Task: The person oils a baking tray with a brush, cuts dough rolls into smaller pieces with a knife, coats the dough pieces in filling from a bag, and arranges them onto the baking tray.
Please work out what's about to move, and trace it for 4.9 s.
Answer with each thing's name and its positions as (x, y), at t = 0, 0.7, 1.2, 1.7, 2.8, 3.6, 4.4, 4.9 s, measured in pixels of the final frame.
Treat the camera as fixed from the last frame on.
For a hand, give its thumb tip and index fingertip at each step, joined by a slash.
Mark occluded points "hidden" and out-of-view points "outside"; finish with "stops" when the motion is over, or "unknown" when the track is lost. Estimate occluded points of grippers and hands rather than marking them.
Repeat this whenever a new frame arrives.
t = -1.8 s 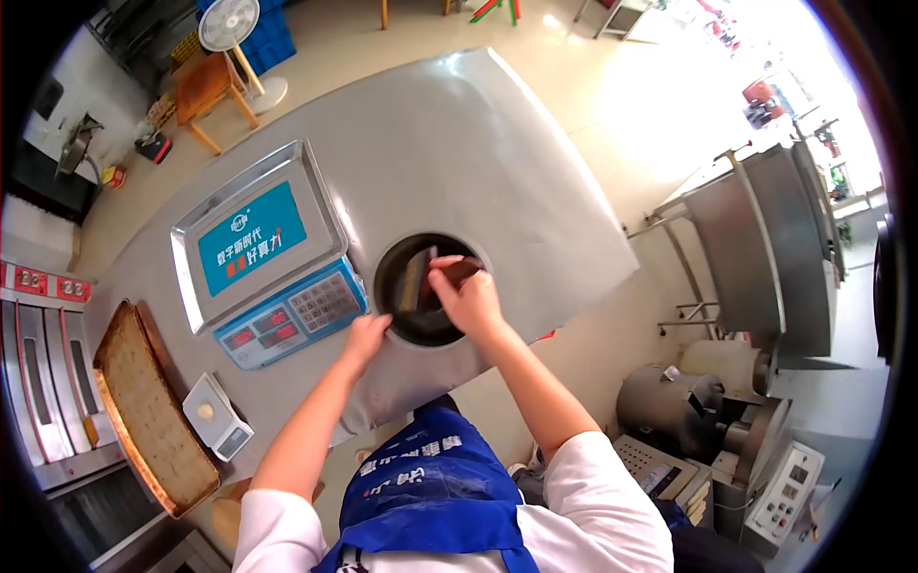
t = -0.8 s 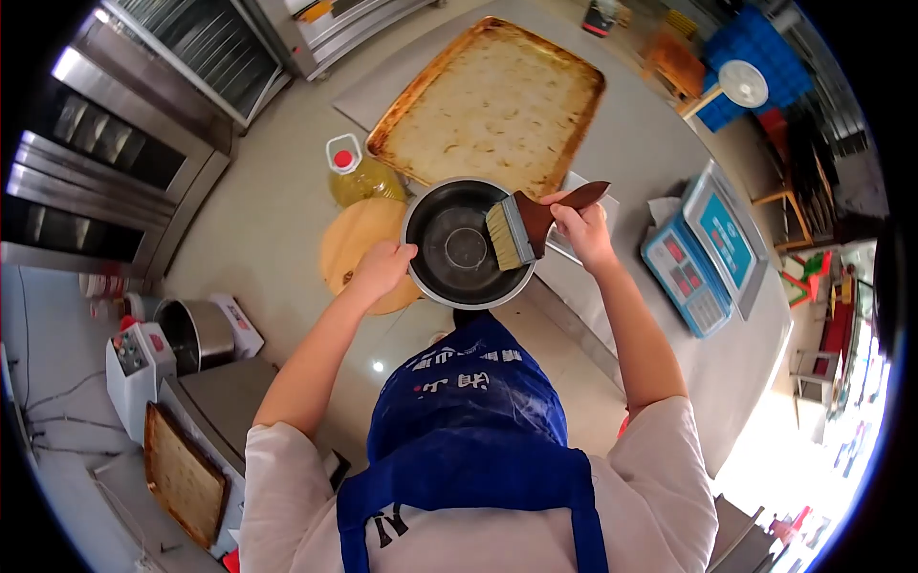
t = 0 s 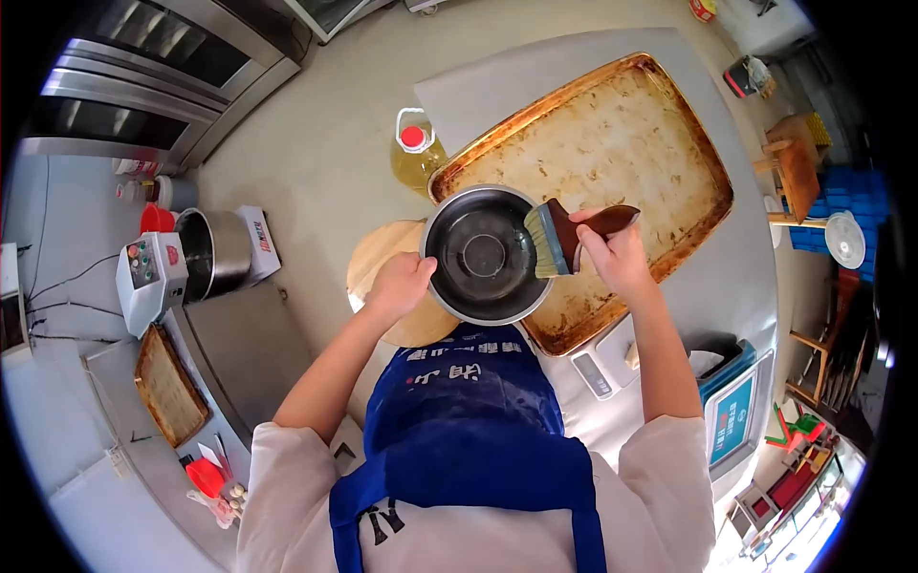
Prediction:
dark metal bowl: (486, 255) (469, 251) (403, 259) (401, 262) (404, 260) (394, 291) (310, 428) (286, 489)
wide brush with brown handle: (565, 235) (569, 215) (566, 133) (648, 88) (677, 221) (672, 162) (278, 357) (259, 491)
left hand: (429, 260)/(422, 279) (413, 254)/(407, 278) (357, 286)/(360, 314) (362, 286)/(365, 310) (363, 282)/(359, 304) (361, 328)/(368, 348) (307, 454)/(323, 456) (295, 508)/(310, 506)
right hand: (582, 229)/(575, 224) (591, 205)/(583, 200) (586, 125)/(578, 116) (647, 106)/(643, 90) (671, 251)/(672, 223) (666, 154)/(664, 151) (280, 356)/(274, 337) (255, 491)/(253, 485)

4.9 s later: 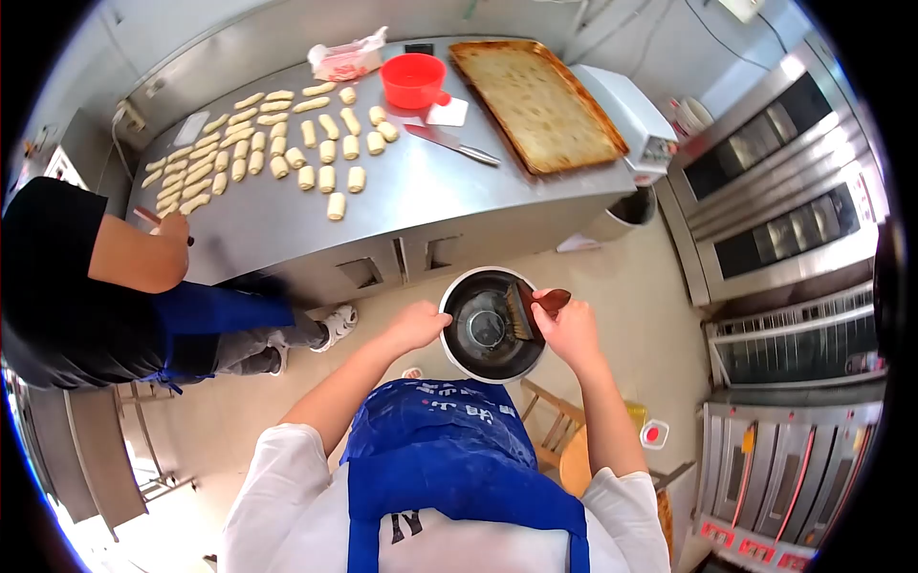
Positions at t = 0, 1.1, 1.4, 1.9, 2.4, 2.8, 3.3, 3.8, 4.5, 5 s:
dark metal bowl: (492, 324) (487, 192) (489, 197) (481, 190) (503, 211) (524, 210) (507, 205) (511, 207) (526, 214) (539, 224)
wide brush with brown handle: (531, 309) (519, 80) (486, 39) (542, 124) (544, 86) (520, 38) (580, 95) (576, 97) (535, 118) (566, 90)
left hand: (449, 317)/(435, 330) (482, 197)/(495, 212) (492, 201)/(507, 211) (483, 204)/(495, 215) (515, 224)/(528, 233) (542, 213)/(556, 216) (522, 210)/(537, 220) (524, 211)/(538, 221) (549, 221)/(563, 226) (557, 237)/(570, 244)
right hand: (537, 306)/(540, 301) (522, 77)/(516, 80) (485, 38)/(478, 38) (565, 136)/(556, 131) (544, 82)/(539, 83) (523, 39)/(519, 37) (599, 109)/(585, 100) (577, 91)/(571, 96) (554, 130)/(551, 124) (567, 88)/(563, 89)

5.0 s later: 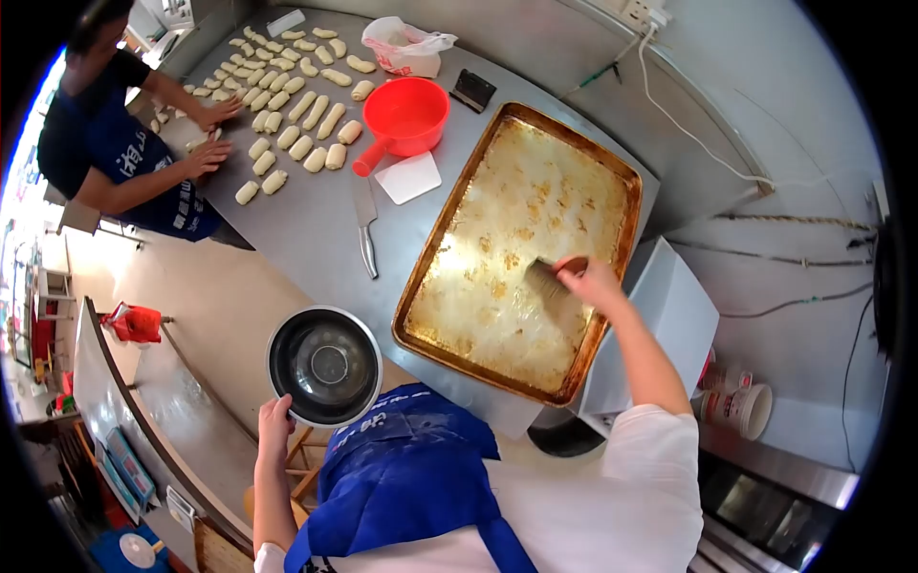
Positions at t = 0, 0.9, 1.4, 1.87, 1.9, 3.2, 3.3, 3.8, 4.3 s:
dark metal bowl: (324, 367) (298, 392) (218, 440) (181, 455) (178, 454) (92, 387) stops
wide brush with brown handle: (552, 275) (259, 436) (197, 481) (161, 474) (158, 470) (81, 378) (81, 378) hidden hidden
left hand: (286, 394)/(291, 410) (285, 424)/(299, 432) (226, 469)/(241, 475) (197, 478)/(205, 483) (195, 477)/(202, 483) (91, 366)/(97, 357) (102, 329)/(108, 327) (121, 358)/(151, 368) (229, 262)/(236, 251)
right hand: (562, 273)/(559, 269) (290, 441)/(269, 443) (216, 477)/(201, 477) (281, 403)/(293, 385) (265, 404)/(281, 386) (199, 372)/(213, 372) (159, 353)/(173, 344) (220, 332)/(234, 326) (262, 313)/(262, 306)

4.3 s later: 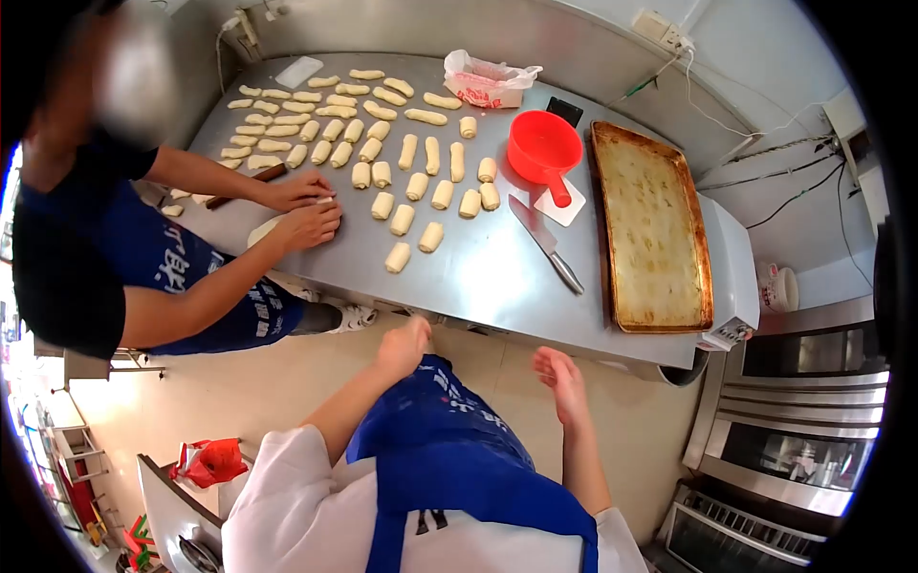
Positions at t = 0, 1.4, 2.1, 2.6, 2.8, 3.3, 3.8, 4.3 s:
steel knife: (549, 251) (537, 258) (516, 258) (513, 260) (511, 265) (516, 262) (515, 252) (507, 255)
dough roll: (430, 238) (503, 250) stops
dough roll: (397, 258) (397, 258) (397, 258) (397, 258) (397, 258) (404, 253) (396, 256) (469, 255)
left hand: (429, 337)/(427, 322) (504, 265)/(492, 232) (507, 256)/(497, 237) (505, 257)/(498, 238) (505, 256)/(498, 236) (426, 254)/(408, 227) (409, 250)/(395, 241) (480, 258)/(467, 234)
right hand: (549, 359)/(529, 357) (558, 291)/(560, 279) (542, 287)/(541, 274) (539, 285)/(543, 281) (536, 287)/(540, 286) (540, 286)/(543, 281) (539, 276)/(545, 272) (530, 278)/(534, 273)

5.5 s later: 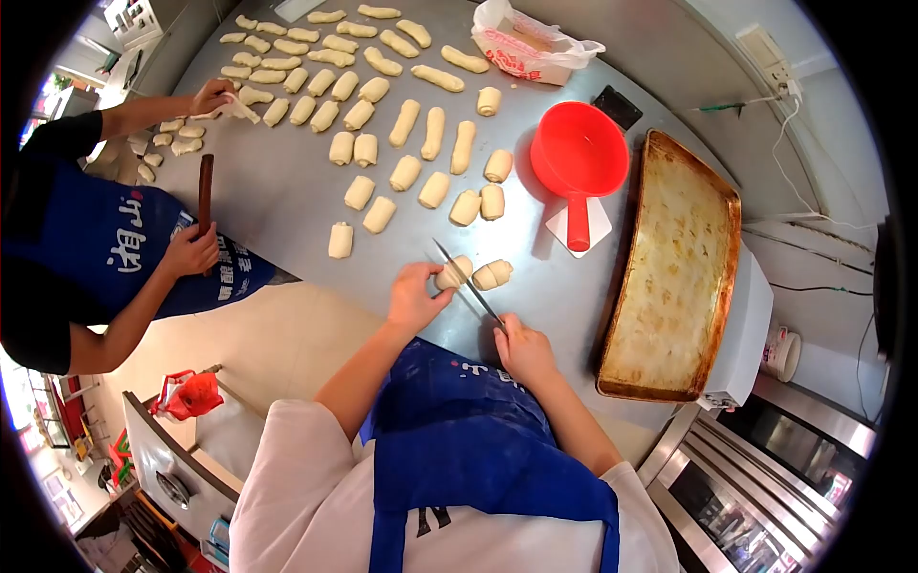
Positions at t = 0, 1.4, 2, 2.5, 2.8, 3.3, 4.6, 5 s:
steel knife: (475, 289) (482, 306) (458, 330) (453, 323) (453, 323) (492, 304) (553, 324) (543, 319)
dough roll: (340, 239) (436, 305) stops
dough roll: (379, 215) (379, 215) (379, 215) (379, 215) (379, 215) (379, 215) (546, 306) (544, 306)
left hand: (452, 289)/(440, 271) (447, 316)/(434, 287) (436, 319)/(421, 304) (437, 321)/(423, 309) (438, 321)/(423, 307) (386, 234)/(365, 208) (539, 319)/(543, 297) (536, 296)/(536, 272)
right hand: (497, 331)/(502, 322) (505, 346)/(510, 334) (482, 360)/(489, 354) (483, 355)/(490, 350) (484, 357)/(494, 353) (512, 354)/(520, 347) (554, 368)/(561, 370) (543, 362)/(550, 361)

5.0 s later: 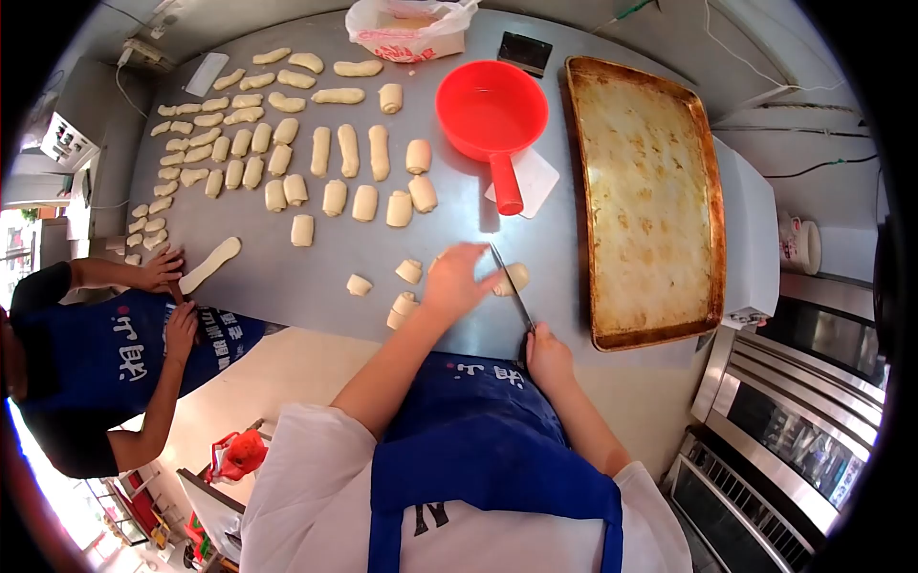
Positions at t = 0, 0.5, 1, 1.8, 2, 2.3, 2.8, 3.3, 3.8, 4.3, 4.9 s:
steel knife: (516, 292) (517, 293) (514, 295) (524, 296) (507, 306) (478, 329) (476, 328) (480, 328) (481, 329) (486, 334) (523, 340)
dough roll: (399, 209) (404, 203) (401, 201) (459, 286) (473, 308) stops
left hand: (492, 274)/(484, 249) (412, 212)/(403, 190) (405, 212)/(397, 186) (458, 292)/(468, 265) (478, 324)/(484, 292) (462, 329)/(455, 305) (459, 324)/(451, 307) (461, 324)/(451, 306) (447, 325)/(444, 308) (443, 210)/(408, 191) (417, 186)/(411, 182)
right hand: (529, 335)/(537, 332) (536, 339)/(546, 338) (536, 342)/(541, 330) (538, 341)/(544, 329) (525, 351)/(531, 338) (504, 369)/(509, 358) (502, 367)/(510, 363) (505, 361)/(513, 358) (508, 366)/(516, 358) (517, 365)/(522, 354) (542, 373)/(547, 360)

